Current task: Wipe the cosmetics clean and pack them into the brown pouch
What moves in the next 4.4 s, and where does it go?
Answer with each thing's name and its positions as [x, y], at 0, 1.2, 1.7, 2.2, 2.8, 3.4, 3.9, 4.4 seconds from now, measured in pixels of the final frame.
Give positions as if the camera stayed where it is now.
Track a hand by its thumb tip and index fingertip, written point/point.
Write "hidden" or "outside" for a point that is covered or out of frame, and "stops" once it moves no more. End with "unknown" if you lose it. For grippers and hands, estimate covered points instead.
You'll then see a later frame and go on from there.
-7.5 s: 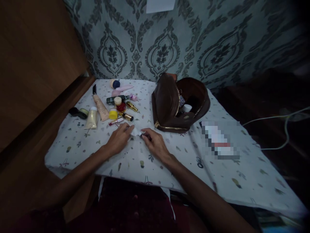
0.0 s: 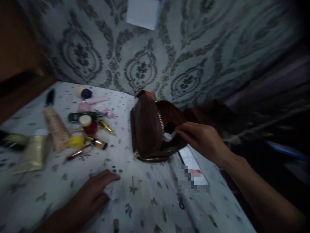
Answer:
white wipe: hidden [87, 168] [44, 168] [89, 176] [85, 176] [74, 174] [79, 174] [91, 177]
red lip gloss with silver cap: [80, 152] [80, 152] [90, 155] [103, 160] [97, 162] [94, 161] [96, 162] [99, 162]
left hand: [100, 193]/[115, 180] [86, 171]/[91, 169] [39, 154]/[44, 147] [90, 179]/[94, 163] [82, 176]/[91, 167] [75, 168]/[84, 161] [78, 169]/[85, 162] [88, 178]/[96, 172]
right hand: [176, 131]/[174, 133] [82, 158]/[78, 155] [85, 169]/[84, 161] [97, 173]/[92, 164] [92, 175]/[93, 169] [94, 173]/[93, 166] [95, 172]/[88, 169] [96, 171]/[90, 167]

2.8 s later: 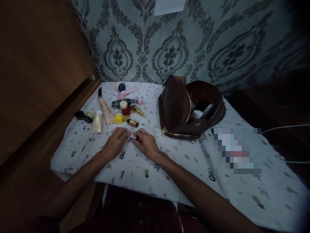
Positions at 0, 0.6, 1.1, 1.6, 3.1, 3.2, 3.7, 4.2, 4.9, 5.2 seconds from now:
white wipe: [128, 138] [122, 136] [124, 137] [132, 138] [130, 139] [130, 138] [124, 134] [130, 138] [127, 136] [129, 137]
left hand: [127, 137]/[131, 133] [122, 132]/[126, 130] [124, 133]/[127, 130] [131, 138]/[135, 136] [130, 138]/[135, 136] [129, 137]/[134, 135] [123, 133]/[126, 132] [129, 137]/[133, 135] [126, 135]/[129, 133] [129, 136]/[132, 134]

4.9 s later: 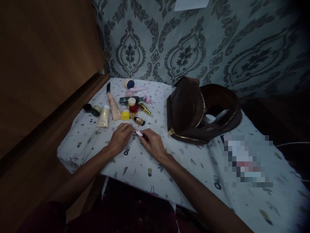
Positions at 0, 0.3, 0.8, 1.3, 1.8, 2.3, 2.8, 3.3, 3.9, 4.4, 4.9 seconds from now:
white wipe: [134, 133] [136, 134] [133, 132] [134, 137] [132, 138] [130, 140] [133, 139] [135, 138] [135, 137] [138, 139] [138, 132]
red lip gloss with silver cap: [139, 133] [142, 135] [139, 132] [139, 136] [137, 134] [141, 139] [143, 138] [144, 138] [144, 137] [145, 138] [148, 141]
left hand: [133, 132]/[136, 130] [135, 133]/[139, 132] [131, 131]/[135, 128] [133, 135]/[140, 132] [132, 136]/[138, 136] [129, 139]/[136, 136] [134, 143]/[143, 138] [129, 139]/[138, 133] [132, 138]/[140, 134] [135, 139]/[142, 135] [139, 130]/[144, 123]
right hand: [140, 136]/[138, 134] [140, 136]/[138, 135] [141, 135]/[138, 134] [142, 136]/[138, 128] [141, 136]/[132, 127] [142, 141]/[140, 139] [142, 139]/[140, 135] [143, 141]/[140, 137] [144, 140]/[140, 136] [143, 139]/[141, 136] [148, 137]/[142, 134]

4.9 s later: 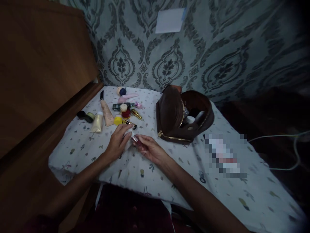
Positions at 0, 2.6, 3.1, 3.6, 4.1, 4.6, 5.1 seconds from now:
white wipe: [129, 135] hidden hidden hidden [136, 160] stops
right hand: [138, 139]/[133, 137] [199, 115]/[197, 120] [209, 103]/[205, 101] [211, 115]/[205, 111] [189, 138]/[184, 130] [192, 143]/[187, 132] [160, 140]/[153, 136]

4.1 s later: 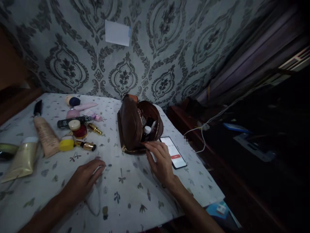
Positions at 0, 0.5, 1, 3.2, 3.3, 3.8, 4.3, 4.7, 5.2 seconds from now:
white wipe: [93, 199] [95, 196] [92, 196] [43, 145] [49, 149] [27, 148] [39, 162] [33, 159] [60, 158]
slim beige cosmetic stick: hidden hidden hidden hidden hidden [55, 128] [58, 136] [47, 145] [52, 144]
left hand: [103, 167]/[106, 168] [104, 166]/[107, 165] [103, 165]/[106, 168] [62, 128]/[58, 125] [67, 130]/[63, 128] [46, 126]/[46, 126] [45, 137]/[49, 136] [41, 152]/[45, 144] [87, 147]/[88, 149]
right hand: [148, 150]/[142, 145] [151, 155]/[146, 147] [121, 161]/[113, 160] [88, 151]/[84, 146] [88, 151]/[84, 147] [88, 151]/[84, 147] [88, 151]/[84, 147] [88, 151]/[85, 144] [86, 153]/[86, 153]

